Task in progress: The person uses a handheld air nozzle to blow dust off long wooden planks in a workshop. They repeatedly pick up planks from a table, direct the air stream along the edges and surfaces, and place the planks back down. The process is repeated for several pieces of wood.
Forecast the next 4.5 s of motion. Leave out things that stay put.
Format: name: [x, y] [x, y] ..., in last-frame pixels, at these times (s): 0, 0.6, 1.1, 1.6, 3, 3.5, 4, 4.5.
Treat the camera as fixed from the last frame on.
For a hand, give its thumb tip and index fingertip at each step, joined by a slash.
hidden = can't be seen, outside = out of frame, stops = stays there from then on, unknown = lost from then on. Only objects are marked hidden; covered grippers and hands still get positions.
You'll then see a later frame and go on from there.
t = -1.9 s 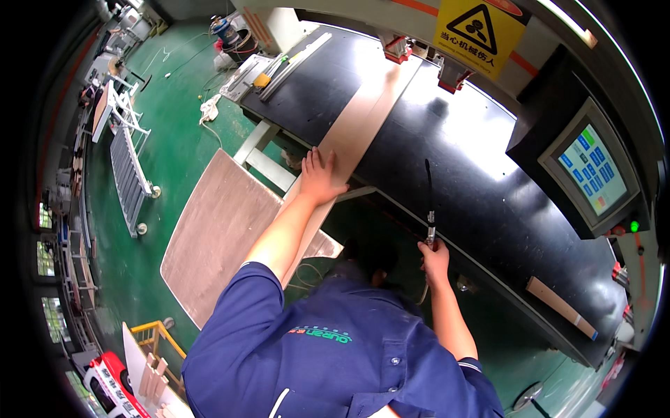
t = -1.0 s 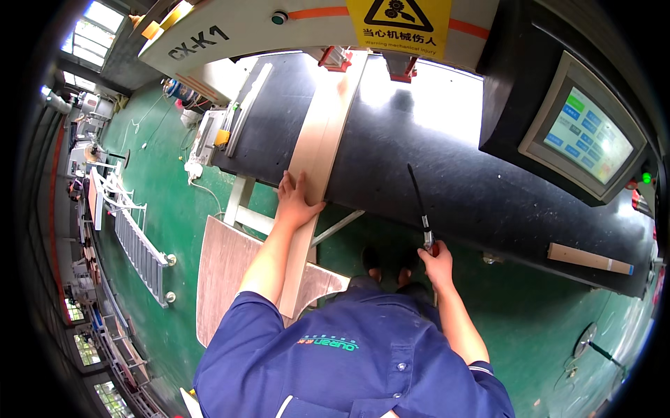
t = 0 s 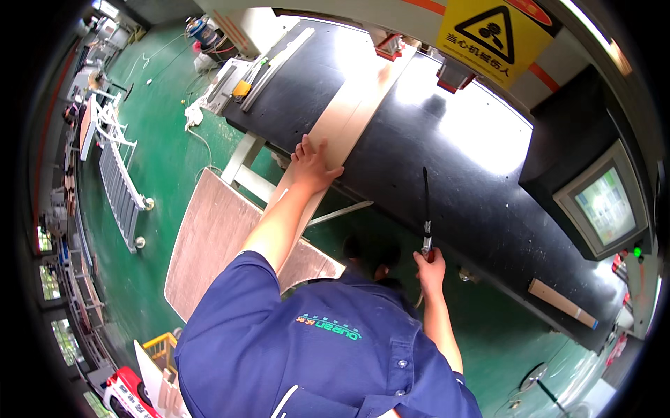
air blow gun with black nozzle: [427, 239] [421, 234] [426, 224] [425, 222] [435, 178] [497, 117] [398, 100] [382, 80]
left hand: [338, 170]/[323, 137] [344, 168]/[328, 136] [345, 169]/[329, 137] [346, 165]/[333, 132] [345, 163]/[336, 131] unknown
right hand: [416, 253]/[422, 256] [409, 248]/[417, 250] [412, 242]/[419, 242] [414, 233]/[420, 239] [425, 189]/[430, 206] [469, 130]/[474, 153] [382, 111]/[389, 132] [365, 88]/[369, 112]

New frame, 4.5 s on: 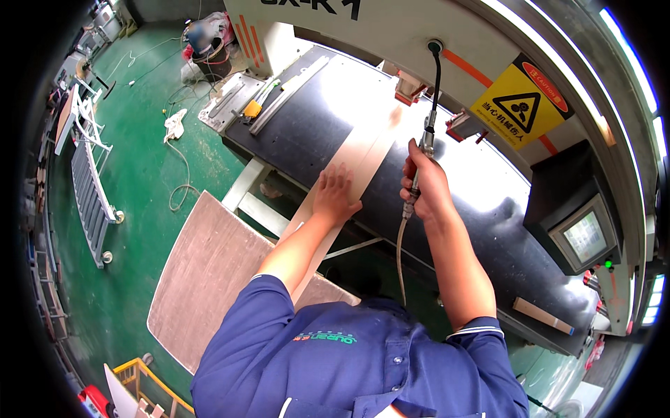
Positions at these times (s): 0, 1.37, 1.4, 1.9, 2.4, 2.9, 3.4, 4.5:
air blow gun with black nozzle: [428, 136] [412, 221] [414, 222] [415, 247] [421, 260] [417, 259] [419, 264] [441, 262]
right hand: [412, 140]/[411, 162] [411, 238]/[410, 241] [412, 241]/[412, 243] [415, 263]/[414, 264] [418, 278]/[421, 278] [419, 280]/[418, 277] [417, 280]/[419, 281] [436, 272]/[437, 280]

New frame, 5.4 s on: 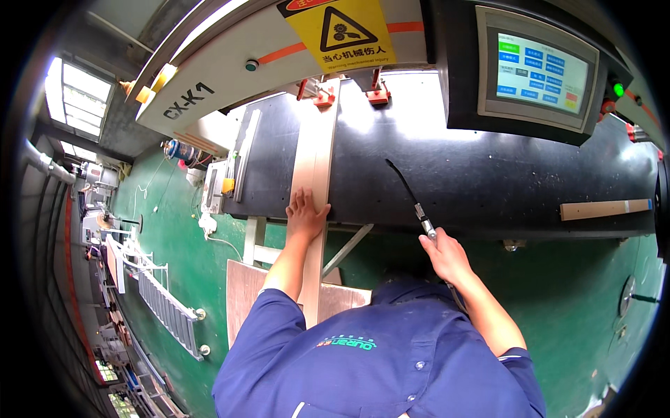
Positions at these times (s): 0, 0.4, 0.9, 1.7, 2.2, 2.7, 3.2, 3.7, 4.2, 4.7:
air blow gun with black nozzle: [426, 224] [435, 236] [457, 252] [419, 227] [386, 198] [355, 176] [361, 175] [353, 177] stops
wide wooden plank: [304, 181] [304, 181] [304, 181] [312, 249] [325, 228] [330, 229] [334, 228] [329, 231] [327, 233] [333, 234]
narrow wooden plank: [320, 206] [320, 206] [320, 206] [327, 275] [337, 242] stops
left hand: [327, 207]/[306, 188] [327, 206]/[305, 187] [326, 206]/[304, 187] [336, 289]/[313, 264] [321, 153]/[315, 140] [326, 141]/[330, 141] [326, 141]/[332, 140] [329, 138]/[329, 139] [327, 140]/[327, 140] [330, 140]/[333, 139]
right hand: [422, 238]/[436, 246] [431, 249]/[444, 258] [452, 271]/[461, 277] [419, 241]/[433, 245] [382, 209]/[400, 213] [349, 182]/[368, 186] [354, 182]/[375, 188] [348, 182]/[368, 188] stops

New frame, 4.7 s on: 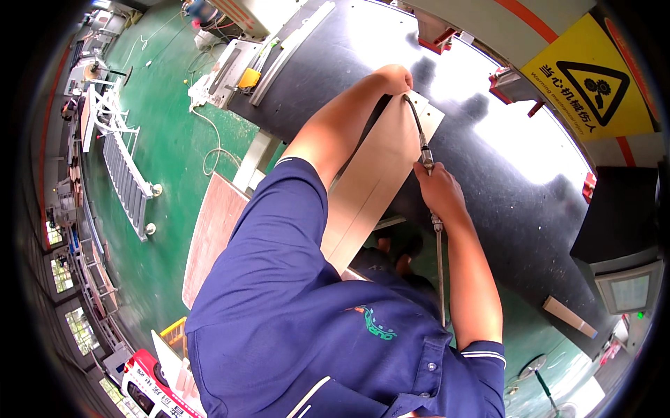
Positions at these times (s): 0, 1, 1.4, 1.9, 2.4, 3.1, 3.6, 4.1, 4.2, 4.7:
air blow gun with black nozzle: [427, 158] [426, 157] [424, 158] [434, 165] [434, 165] [425, 155] [426, 156] [438, 153] [439, 154] [452, 157]
wide wooden plank: [351, 188] [351, 186] [347, 185] [348, 186] [348, 186] [347, 183] [351, 186] [361, 199] [367, 201] [374, 215]
left hand: [406, 89]/[408, 89] [404, 88]/[408, 89] [404, 87]/[408, 90] [412, 92]/[416, 96] [413, 93]/[418, 96] [402, 88]/[407, 89] [404, 87]/[409, 89] [401, 85]/[414, 86] [401, 85]/[417, 85] [400, 84]/[418, 79]
right hand: [418, 162]/[432, 177] [416, 163]/[429, 177] [415, 163]/[429, 177] [425, 169]/[438, 185] [424, 169]/[437, 183] [415, 160]/[429, 174] [416, 161]/[430, 175] [427, 165]/[437, 177] [430, 164]/[440, 180] [445, 168]/[454, 185]

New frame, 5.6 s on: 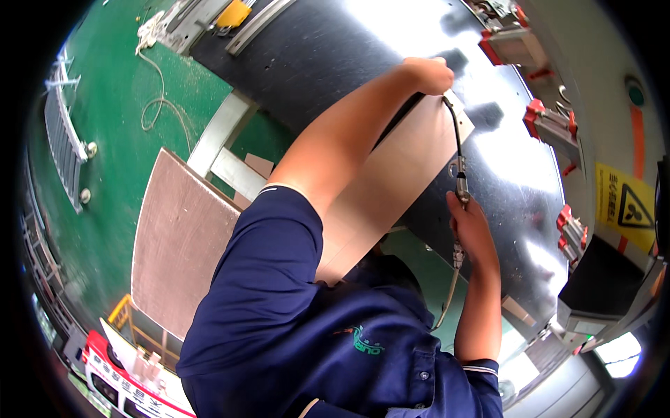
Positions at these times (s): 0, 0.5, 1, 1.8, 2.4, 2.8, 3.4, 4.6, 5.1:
air blow gun with black nozzle: [462, 185] [450, 185] [461, 210] [473, 238] [483, 243] [484, 244] [507, 261] [504, 308] [447, 322]
wide wooden plank: [354, 204] [343, 190] [333, 204] [391, 319] [416, 417] outside [435, 387] [270, 277] [149, 207]
left hand: [443, 82]/[445, 88] [430, 79]/[434, 83] [404, 144]/[386, 106] [406, 293]/[427, 304] [414, 373]/outside [419, 400]/outside [421, 358]/[459, 412] [282, 270]/[313, 257] [184, 206]/[170, 195]
right hand: [449, 193]/[454, 211] [442, 195]/[443, 208] [452, 219]/[450, 231] [465, 250]/[461, 257] [476, 257]/[467, 259] [479, 256]/[470, 261] [500, 277]/[486, 273] [499, 322]/[504, 311] [460, 326]/[466, 316]

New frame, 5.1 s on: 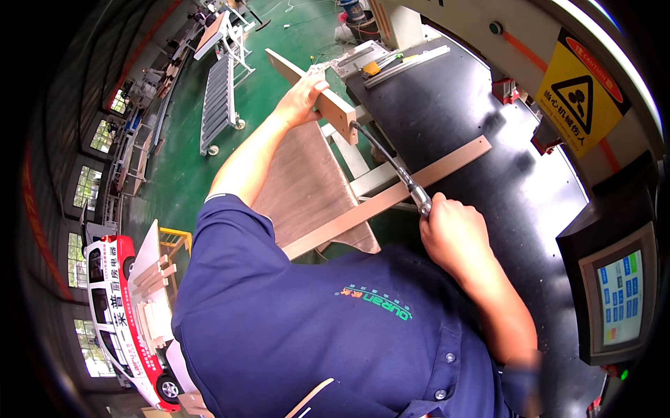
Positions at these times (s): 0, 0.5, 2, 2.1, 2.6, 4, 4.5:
air blow gun with black nozzle: [419, 195] [410, 190] [482, 201] [479, 201] [475, 202] [456, 244] [460, 209]
wide wooden plank: [313, 92] [315, 102] [304, 142] [300, 144] [314, 155] [387, 170] [402, 166]
left hand: [319, 112]/[328, 84] [318, 120]/[328, 93] [362, 154]/[383, 113] [362, 157]/[381, 114] [368, 167]/[379, 117] [428, 159]/[425, 130] [453, 144]/[447, 121]
right hand: [432, 214]/[442, 217] [422, 209]/[429, 211] [471, 217]/[479, 235] [469, 217]/[477, 234] [463, 215]/[470, 232] [441, 247]/[443, 261] [448, 211]/[450, 227]

